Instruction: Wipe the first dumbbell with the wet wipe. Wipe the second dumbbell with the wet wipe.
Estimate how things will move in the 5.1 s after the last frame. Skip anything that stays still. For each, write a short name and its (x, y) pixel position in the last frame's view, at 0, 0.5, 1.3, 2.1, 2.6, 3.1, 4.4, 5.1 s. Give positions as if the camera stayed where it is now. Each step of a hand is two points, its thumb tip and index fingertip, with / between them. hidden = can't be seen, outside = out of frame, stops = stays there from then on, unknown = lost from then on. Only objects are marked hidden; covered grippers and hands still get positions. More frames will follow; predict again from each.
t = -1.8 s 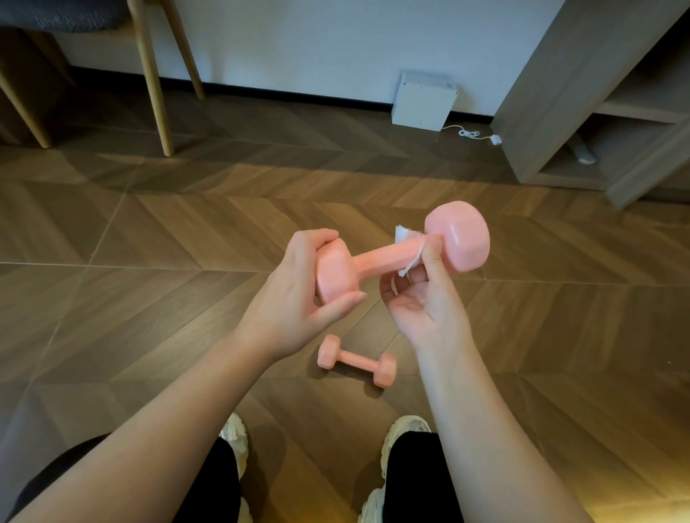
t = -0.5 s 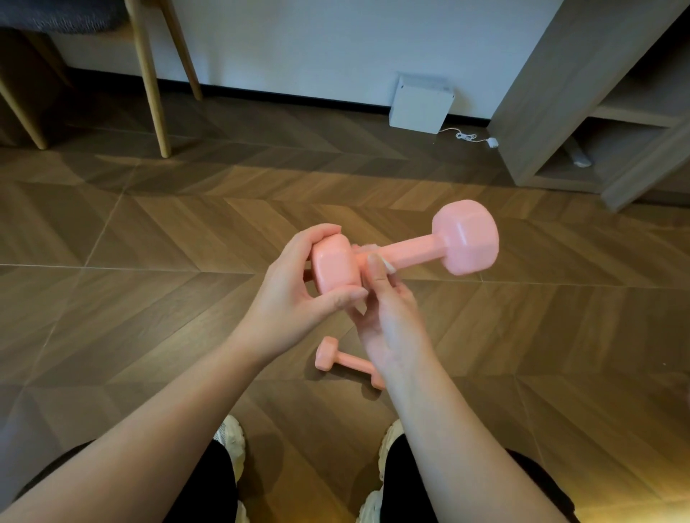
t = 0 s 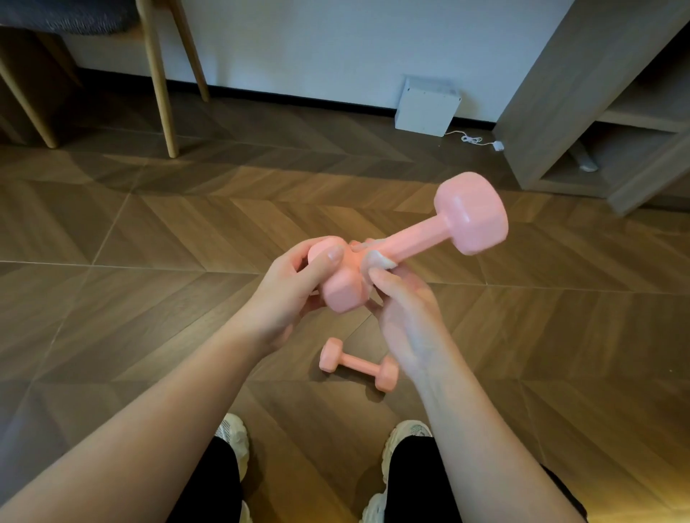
pink dumbbell: (409, 242) (413, 252) (421, 247) (423, 254) (401, 237) (326, 296) (283, 335) (295, 346)
white wet wipe: (376, 262) (383, 269) (386, 264) (452, 251) (376, 263) (325, 323) (363, 332) (404, 350)
left hand: (341, 252)/(348, 249) (367, 283)/(348, 236) (356, 260)/(361, 260) (371, 295)/(346, 246) (327, 251)/(380, 285) (349, 260)/(352, 263) (290, 316)/(285, 322) (362, 369)/(364, 354)
right hand: (367, 268)/(361, 248) (373, 263)/(365, 254) (380, 259)/(373, 250) (451, 234)/(439, 225) (362, 257)/(358, 255) (308, 316)/(325, 332) (358, 331)/(360, 336) (399, 346)/(403, 352)

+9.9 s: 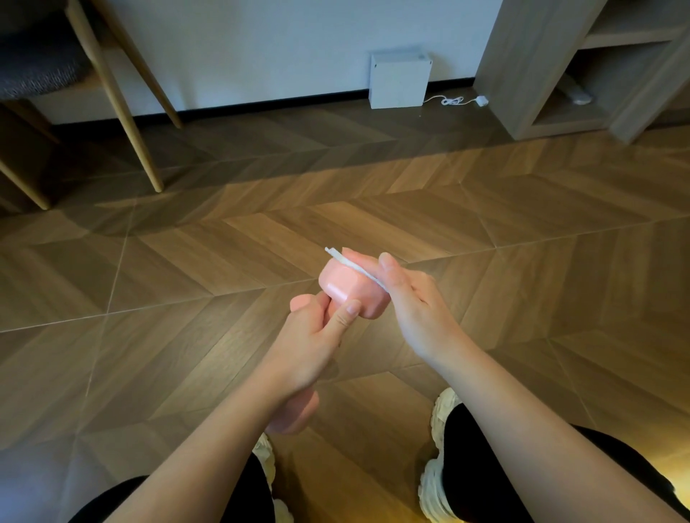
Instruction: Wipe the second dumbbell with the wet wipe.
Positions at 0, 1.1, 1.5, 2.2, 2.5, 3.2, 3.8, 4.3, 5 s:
pink dumbbell: (323, 340) (329, 355) (319, 337) (311, 341) (303, 330) (317, 293) (246, 291) (236, 291) (258, 292)
white wet wipe: (355, 267) (352, 279) (372, 277) (350, 283) (370, 286) (399, 323) (338, 330) (285, 292) (327, 297)
left hand: (358, 294)/(348, 321) (363, 313)/(356, 333) (336, 275)/(343, 308) (346, 301)/(332, 319) (345, 308)/(328, 306) (337, 305)/(313, 337) (248, 249)/(243, 273) (243, 254)/(232, 278) (263, 252)/(251, 276)
right hand: (379, 254)/(340, 255) (382, 262)/(341, 266) (391, 263)/(356, 262) (374, 271)/(341, 270) (374, 266)/(346, 280) (365, 276)/(365, 286) (300, 306)/(304, 290) (300, 313)/(285, 293) (308, 288)/(293, 283)

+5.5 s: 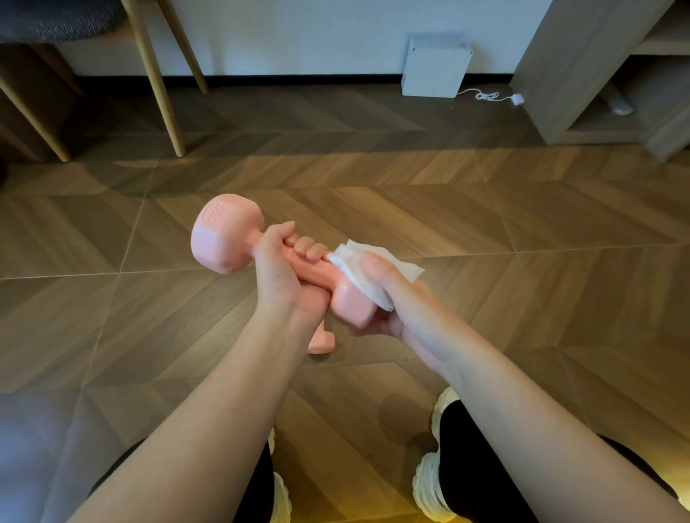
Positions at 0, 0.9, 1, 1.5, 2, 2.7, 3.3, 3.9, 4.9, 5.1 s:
white wet wipe: (370, 272) (351, 284) (351, 281) (367, 272) (370, 276) (355, 284) (352, 286) (348, 294) (354, 291) (365, 279)
left hand: (299, 224)/(286, 247) (276, 215)/(280, 246) (277, 214)/(279, 244) (289, 212)/(287, 243) (289, 214)/(286, 243) (291, 207)/(289, 236) (285, 221)/(281, 242) (280, 233)/(275, 254) (287, 230)/(281, 250) (284, 215)/(278, 239)
right hand: (356, 258)/(337, 253) (332, 289)/(344, 255) (334, 272)/(342, 257) (356, 260)/(353, 251) (358, 265)/(347, 257) (340, 280)/(342, 263) (344, 291)/(341, 265) (327, 297)/(339, 262) (341, 281)/(342, 264) (361, 268)/(337, 274)

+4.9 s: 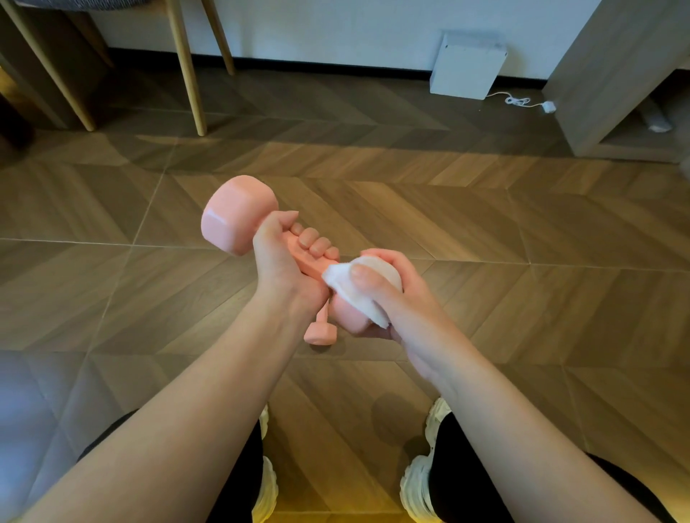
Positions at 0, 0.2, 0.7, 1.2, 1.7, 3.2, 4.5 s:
white wet wipe: (362, 285) (375, 273) (368, 268) (385, 269) (357, 287) (375, 277) (371, 284)
left hand: (300, 216)/(292, 236) (298, 201)/(290, 225) (302, 202)/(289, 221) (305, 204)/(293, 223) (297, 198)/(288, 223) (304, 206)/(293, 227) (304, 202)/(302, 225)
right hand: (350, 273)/(352, 257) (372, 262)/(346, 266) (360, 251)/(355, 251) (373, 256)/(362, 246) (330, 295)/(357, 231) (372, 269)/(355, 258) (353, 282)/(369, 243)

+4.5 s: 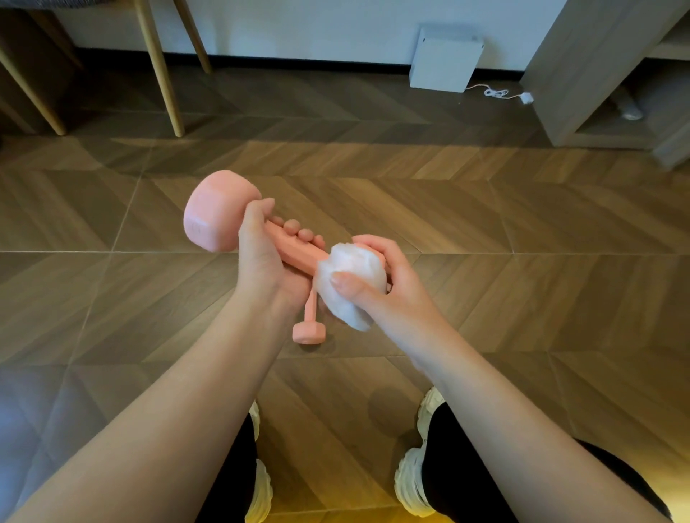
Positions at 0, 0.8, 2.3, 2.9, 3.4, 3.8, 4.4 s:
white wet wipe: (351, 280) (353, 281) (365, 277) (356, 278) (349, 276) (354, 286) (357, 273)
right hand: (333, 279)/(349, 240) (340, 284)/(339, 255) (357, 283)/(341, 252) (339, 276)/(345, 244) (332, 272)/(336, 250) (334, 290)/(342, 257) (351, 275)/(338, 250)

